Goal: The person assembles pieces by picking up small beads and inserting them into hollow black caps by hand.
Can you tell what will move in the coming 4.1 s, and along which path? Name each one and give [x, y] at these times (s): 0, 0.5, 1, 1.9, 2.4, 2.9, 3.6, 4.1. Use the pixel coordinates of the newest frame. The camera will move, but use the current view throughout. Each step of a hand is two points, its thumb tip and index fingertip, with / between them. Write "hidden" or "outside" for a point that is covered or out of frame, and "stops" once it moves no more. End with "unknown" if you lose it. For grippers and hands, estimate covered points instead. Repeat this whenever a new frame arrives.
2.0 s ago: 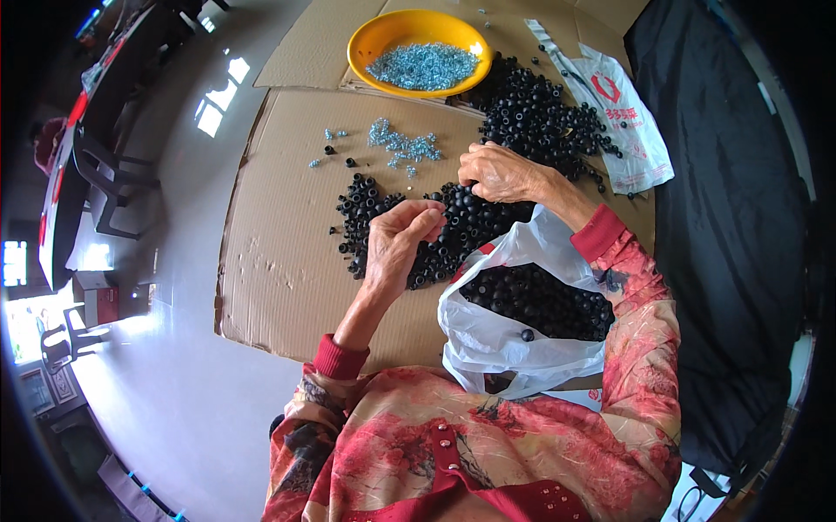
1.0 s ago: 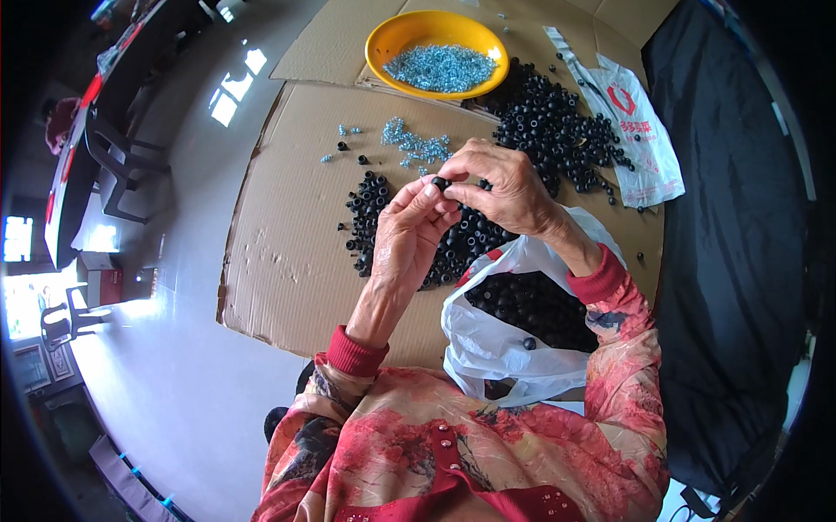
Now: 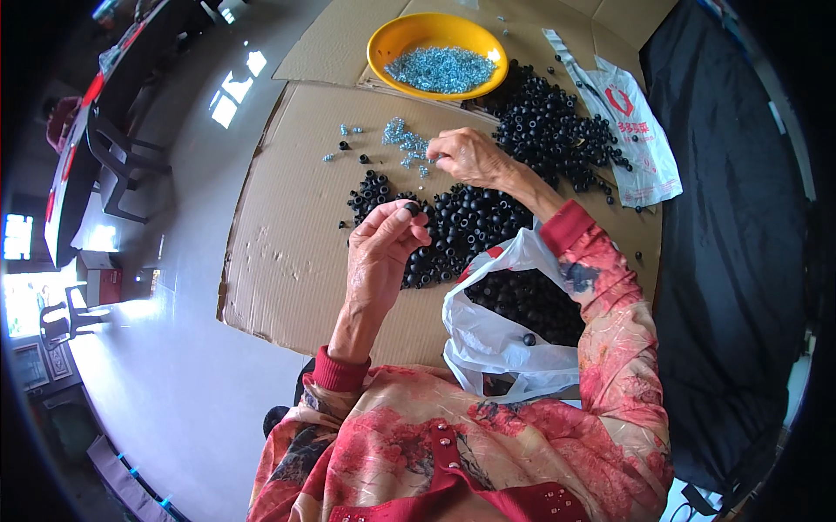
hollow black cap: [411, 209] [400, 200] [389, 192] [399, 184] [410, 183] [420, 193] [353, 184] [386, 186]
right hand: [439, 160]/[435, 156] [443, 162]/[441, 162] [430, 195]/[431, 197] [433, 185]/[433, 181] [430, 180]/[429, 170] [425, 194]/[427, 182] [418, 181]/[410, 180] [419, 178]/[414, 175]

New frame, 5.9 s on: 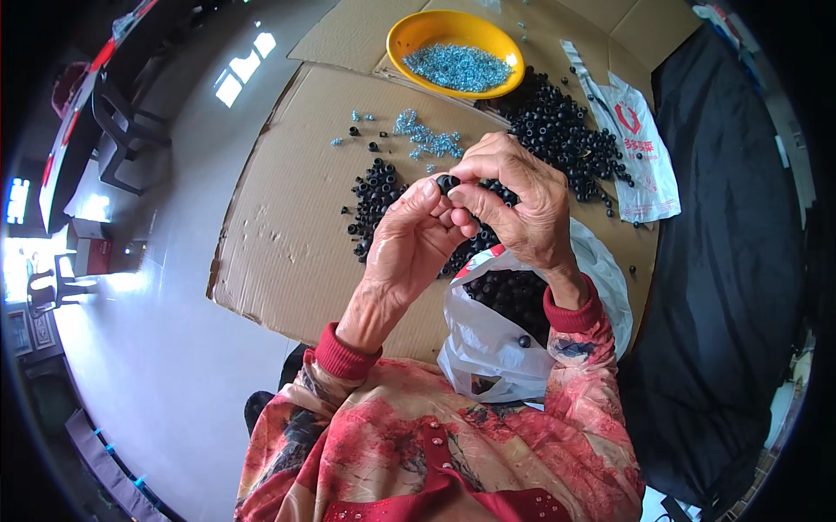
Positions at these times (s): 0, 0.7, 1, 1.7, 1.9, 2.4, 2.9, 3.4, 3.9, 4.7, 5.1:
hollow black cap: [445, 184] [448, 183] [450, 181] [448, 182] [451, 182] [453, 181] [450, 181] [455, 186] [459, 191] [469, 188] [466, 189]
left hand: [426, 183]/[454, 180] [425, 185]/[448, 182] [430, 183]/[448, 174] [428, 184]/[446, 184] [433, 184]/[452, 183] [434, 185]/[451, 181] [435, 186]/[446, 183] [438, 190]/[449, 187] [445, 196]/[457, 191] [453, 193]/[470, 189] [452, 193]/[465, 188]
right hand: [457, 193]/[465, 171] [467, 183]/[463, 170] [466, 181]/[467, 166] [464, 187]/[464, 167] [467, 179]/[464, 169] [466, 167]/[459, 162] [464, 184]/[464, 165] [462, 197]/[466, 171] [466, 205]/[470, 181] stops

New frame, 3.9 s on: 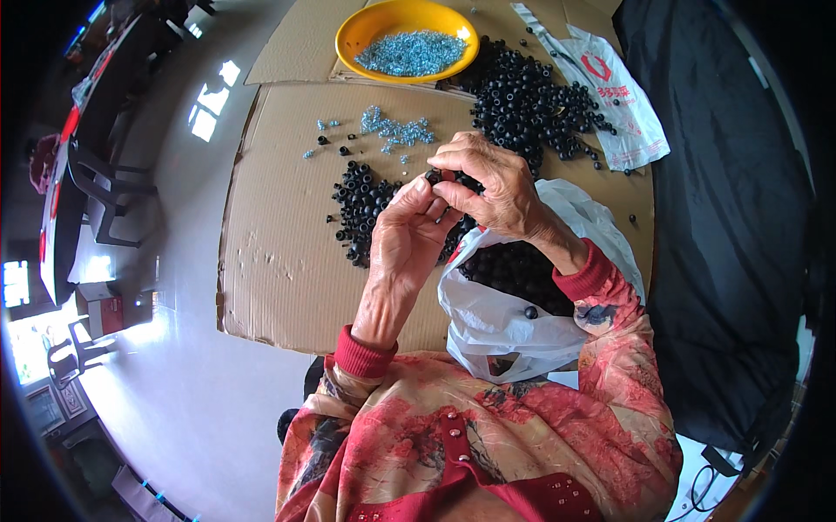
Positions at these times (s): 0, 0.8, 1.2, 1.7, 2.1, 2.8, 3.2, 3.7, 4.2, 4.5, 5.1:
hollow black cap: [432, 176] [440, 171] [437, 173] [367, 176] [375, 179] [424, 164] [432, 166] [435, 168] [444, 174] stops
small black plug: hidden hidden hidden hidden hidden [433, 151] [437, 154] [439, 156] [445, 163] [446, 162] [451, 168]
left hand: [420, 184]/[431, 176] [424, 180]/[441, 172] [424, 180]/[436, 172] [351, 183]/[364, 180] [359, 183]/[372, 183] [404, 170]/[427, 165] [410, 172]/[430, 164] [418, 175]/[435, 161] [428, 176]/[448, 161] [430, 177]/[450, 163] [435, 178]/[445, 163]
right hand: [441, 189]/[439, 164] [447, 183]/[443, 154] [445, 188]/[443, 159] [457, 143]/[454, 140] [447, 163]/[447, 163] [441, 153]/[433, 141] [442, 156]/[437, 146] [444, 159]/[442, 150] [454, 160]/[447, 155] [455, 164]/[450, 156] [458, 185]/[459, 167]

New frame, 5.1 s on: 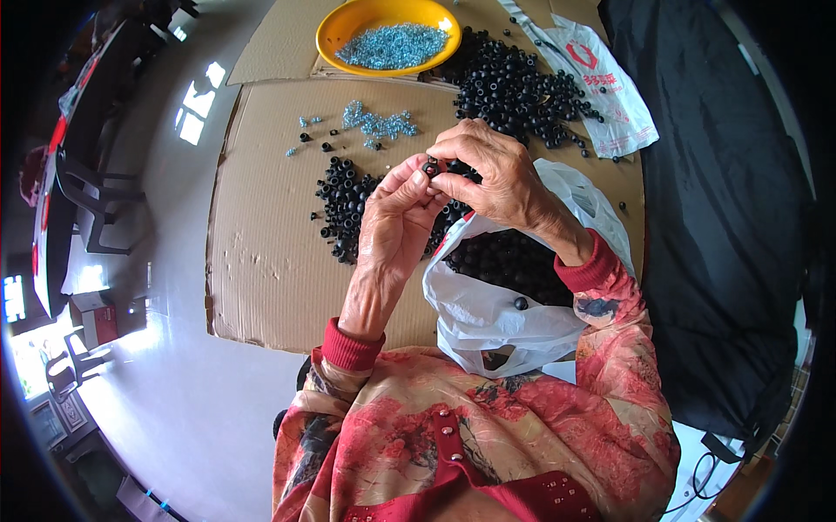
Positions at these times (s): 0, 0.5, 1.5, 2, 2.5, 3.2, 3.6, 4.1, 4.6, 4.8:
hollow black cap: hidden hidden hidden hidden [384, 158] [400, 156] [405, 166] [407, 183] [355, 185] [360, 182]
left hand: [417, 171]/[426, 156] [421, 177]/[425, 158] [333, 182]/[337, 175] [344, 193]/[349, 188] [382, 171]/[379, 158] [399, 169]/[391, 154] [395, 173]/[400, 155] [395, 188]/[409, 181] [344, 189]/[358, 181] [350, 189]/[361, 178]
right hand: [440, 177]/[441, 159] [441, 181]/[443, 167] [418, 163]/[417, 166] [391, 186]/[381, 183] [392, 156]/[386, 151] [409, 160]/[406, 148] [412, 170]/[398, 157] [425, 193]/[412, 174] [410, 135]/[401, 131] [419, 133]/[412, 129]

